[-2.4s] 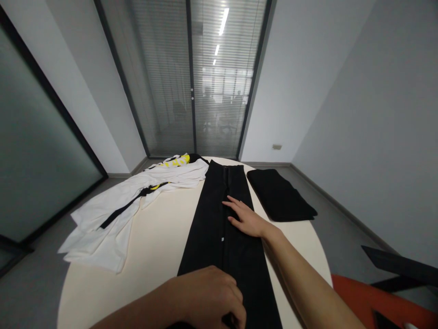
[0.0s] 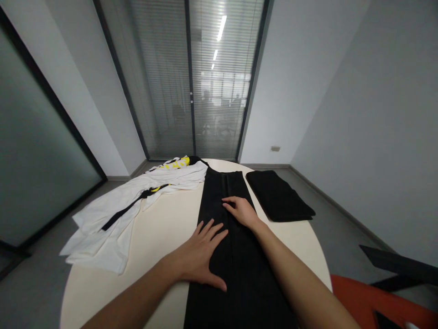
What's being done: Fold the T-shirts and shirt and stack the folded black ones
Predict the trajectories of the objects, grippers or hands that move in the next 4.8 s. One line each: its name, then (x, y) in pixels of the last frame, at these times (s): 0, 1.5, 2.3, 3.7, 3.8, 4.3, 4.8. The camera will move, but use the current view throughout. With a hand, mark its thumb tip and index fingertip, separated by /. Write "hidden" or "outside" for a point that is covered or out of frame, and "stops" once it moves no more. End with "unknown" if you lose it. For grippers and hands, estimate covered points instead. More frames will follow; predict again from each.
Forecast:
black shirt: (231, 242) (228, 235) (229, 228) stops
left hand: (226, 296)/(229, 233) (225, 257)/(228, 230) (220, 314)/(236, 253) (225, 311)/(230, 272) (223, 313)/(228, 277) (230, 301)/(231, 287) (230, 274)/(234, 271)
right hand: (224, 204)/(221, 201) (223, 210)/(228, 195) (226, 205)/(230, 194) (227, 222)/(226, 206) unknown

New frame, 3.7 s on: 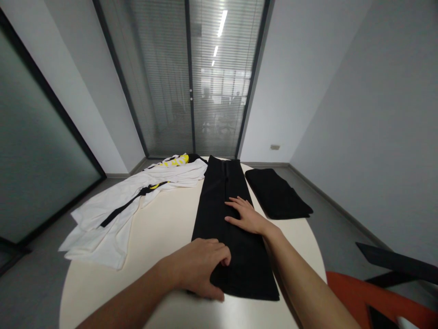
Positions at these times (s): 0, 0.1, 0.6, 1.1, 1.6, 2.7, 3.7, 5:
black shirt: (229, 225) (229, 225) (229, 226) (229, 223) (227, 209) (225, 202) (224, 198) (219, 243)
left hand: (222, 305)/(227, 268) (221, 307)/(225, 273) (227, 296)/(228, 282) (227, 270)/(232, 266) (227, 246)/(223, 242) (207, 214)/(206, 210) (199, 220)/(200, 209) (203, 230)/(201, 234)

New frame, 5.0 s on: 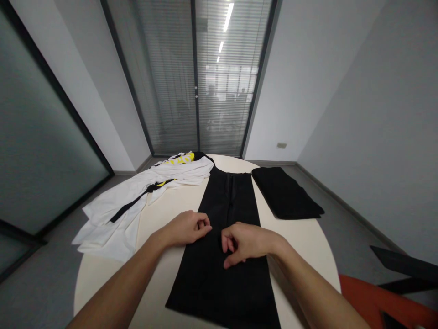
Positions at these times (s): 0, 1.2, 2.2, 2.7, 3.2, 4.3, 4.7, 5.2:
black shirt: (227, 242) (226, 242) (228, 227) (228, 220) (227, 246) (227, 253) (232, 262) (232, 263)
left hand: (211, 228)/(209, 232) (202, 265)/(203, 248) (210, 209)/(205, 196) (207, 214)/(205, 198) (207, 229)/(212, 214) (205, 211)/(206, 197) (205, 232)/(210, 213) (203, 208)/(202, 197)
right hand: (226, 273)/(227, 255) (229, 277)/(224, 253) (234, 207)/(231, 207) (236, 199)/(232, 197) (232, 225)/(228, 225) (235, 210)/(230, 209) (233, 227)/(229, 227) (230, 204)/(225, 203)

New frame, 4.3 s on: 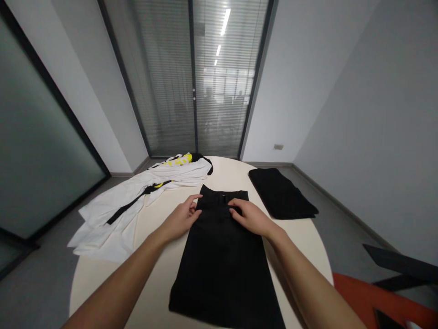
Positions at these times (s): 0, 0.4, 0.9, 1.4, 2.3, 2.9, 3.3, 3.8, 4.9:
black shirt: (224, 253) (229, 262) (229, 262) (229, 262) (229, 255) (229, 250) (228, 250) (226, 250) (224, 249)
left hand: (203, 212)/(204, 198) (202, 232)/(208, 214) (200, 209)/(200, 198) (199, 211)/(199, 199) (201, 206)/(201, 194) (218, 226)/(218, 207) (215, 228)/(216, 211) (194, 210)/(191, 196) (196, 210)/(192, 207)
right hand: (232, 211)/(228, 210) (230, 227)/(227, 227) (227, 205)/(223, 204) (244, 207)/(239, 200) (238, 200)/(235, 193) (224, 210)/(226, 197) (232, 205)/(237, 194) (245, 206)/(248, 210) (239, 209)/(243, 203)

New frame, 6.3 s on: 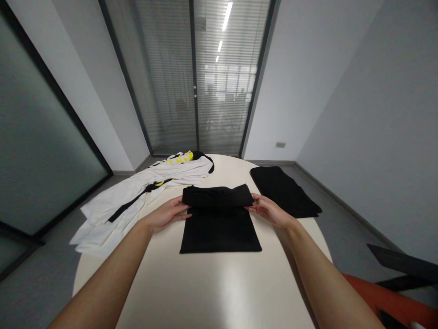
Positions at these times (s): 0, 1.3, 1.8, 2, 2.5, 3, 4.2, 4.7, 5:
left hand: (191, 206)/(195, 198) (194, 225)/(196, 219) (199, 227)/(203, 218) (198, 226)/(196, 226) (196, 249)/(195, 231) (196, 246)/(206, 219) (214, 236)/(215, 234) (214, 243)/(221, 214) (215, 247)/(223, 217)
right hand: (252, 206)/(248, 201) (247, 222)/(244, 221) (249, 216)/(239, 214) (251, 220)/(244, 224) (248, 222)/(244, 224) (234, 241)/(229, 222) (224, 207)/(220, 200) (223, 210)/(220, 208) (221, 208)/(221, 197)

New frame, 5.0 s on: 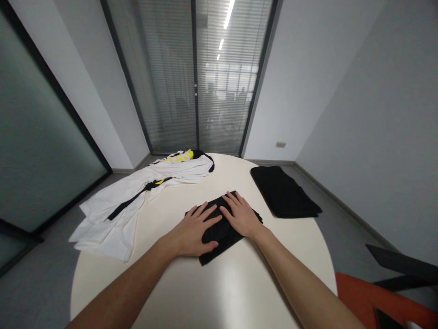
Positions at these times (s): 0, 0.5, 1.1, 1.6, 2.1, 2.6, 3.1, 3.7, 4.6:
black shirt: (222, 225) (224, 227) (232, 230) (231, 225) (230, 223) (230, 224) (230, 224) (232, 222) (278, 185)
left hand: (214, 247)/(223, 216) (217, 228)/(218, 214) (224, 257)/(234, 229) (225, 244)/(230, 216) (222, 236)/(220, 208) (219, 226)/(216, 204) (220, 226)/(221, 207) (221, 225)/(219, 204) (215, 224)/(214, 208)
right hand: (222, 208)/(222, 196) (221, 215)/(220, 199) (241, 200)/(252, 198) (236, 204)/(240, 199) (231, 207)/(236, 197) (233, 205)/(245, 210) (233, 206)/(242, 200) (239, 209)/(233, 201) (274, 167)/(269, 160)

